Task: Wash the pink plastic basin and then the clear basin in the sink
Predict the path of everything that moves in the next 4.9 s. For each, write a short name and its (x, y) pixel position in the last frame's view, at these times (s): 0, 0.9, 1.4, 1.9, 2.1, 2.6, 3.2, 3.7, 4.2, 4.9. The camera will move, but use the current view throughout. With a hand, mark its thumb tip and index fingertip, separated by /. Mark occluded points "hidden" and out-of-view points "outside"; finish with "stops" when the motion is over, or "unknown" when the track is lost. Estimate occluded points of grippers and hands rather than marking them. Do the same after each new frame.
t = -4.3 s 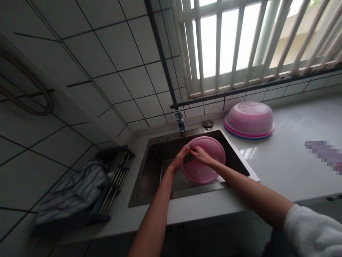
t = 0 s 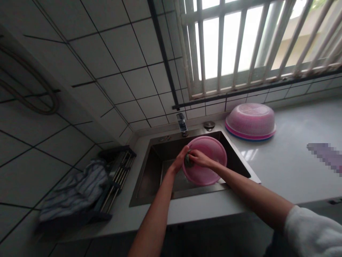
dark green scouring pad: (189, 160) (189, 158) (189, 157) (191, 154) (193, 151) (190, 159) (189, 161) (191, 159) (193, 153) (188, 161)
right hand: (188, 155)/(189, 159) (189, 154)/(190, 158) (189, 151)/(190, 155) (190, 150)/(192, 153) (192, 147)/(193, 151) (189, 156)/(189, 158) (189, 157)/(189, 160) (191, 154)/(191, 157) (191, 148)/(193, 152) (186, 156)/(190, 159)

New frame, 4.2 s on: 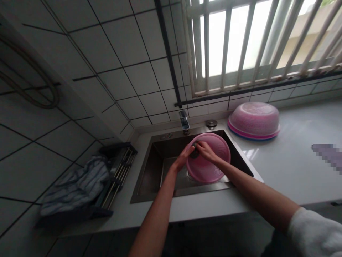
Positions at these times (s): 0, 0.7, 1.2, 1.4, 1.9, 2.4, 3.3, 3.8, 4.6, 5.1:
dark green scouring pad: (194, 151) (190, 159) (192, 155) (190, 161) (191, 158) (192, 155) (191, 155) (189, 163) (194, 149) (193, 154)
left hand: (194, 147)/(197, 142) (191, 146)/(195, 144) (192, 148)/(194, 145) (191, 147)/(197, 150) unknown
right hand: (193, 146)/(194, 150) (188, 154)/(191, 157) (190, 152)/(191, 155) (188, 155)/(191, 159) (189, 155)/(192, 159) (191, 153)/(192, 156) (190, 149)/(192, 153) (187, 159)/(190, 162) (193, 145)/(193, 148) (191, 149)/(193, 153)

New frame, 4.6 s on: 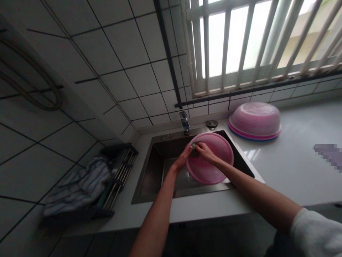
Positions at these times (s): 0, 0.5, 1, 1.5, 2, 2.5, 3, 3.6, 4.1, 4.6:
dark green scouring pad: (194, 149) (194, 154) (195, 150) (194, 153) (196, 148) (192, 155) (191, 158) (192, 156) (191, 159) (191, 155)
right hand: (194, 146)/(194, 149) (191, 150)/(194, 153) (194, 149)/(194, 152) (193, 151)/(194, 154) (196, 145)/(196, 148) (191, 152)/(193, 155) (189, 152)/(192, 156) (191, 149)/(193, 153) (188, 151)/(191, 156) (190, 149)/(192, 153)

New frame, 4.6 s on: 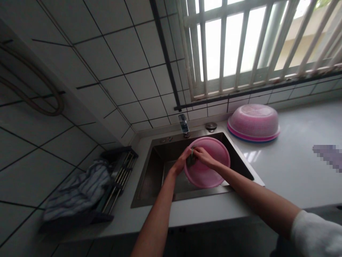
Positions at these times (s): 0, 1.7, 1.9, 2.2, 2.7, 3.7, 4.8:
dark green scouring pad: (191, 158) (189, 160) (191, 159) (190, 165) (191, 160) (189, 166) (194, 154)
right hand: (190, 152)/(192, 156) (188, 155)/(190, 159) (191, 152)/(192, 157) (188, 156)/(190, 160) (190, 152)/(191, 156) (189, 159)/(190, 162) (193, 149)/(193, 153)

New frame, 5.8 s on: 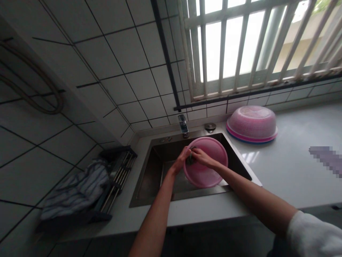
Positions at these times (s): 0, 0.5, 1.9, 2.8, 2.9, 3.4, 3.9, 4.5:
dark green scouring pad: (191, 158) (189, 166) (189, 160) (191, 162) (190, 167) (188, 164) (189, 161) (188, 164)
right hand: (189, 153)/(191, 156) (188, 157)/(189, 160) (188, 156)/(190, 159) (189, 157)/(190, 160) (188, 161)/(189, 163) (187, 160)/(189, 163) (189, 156)/(190, 159) (187, 157)/(189, 161)

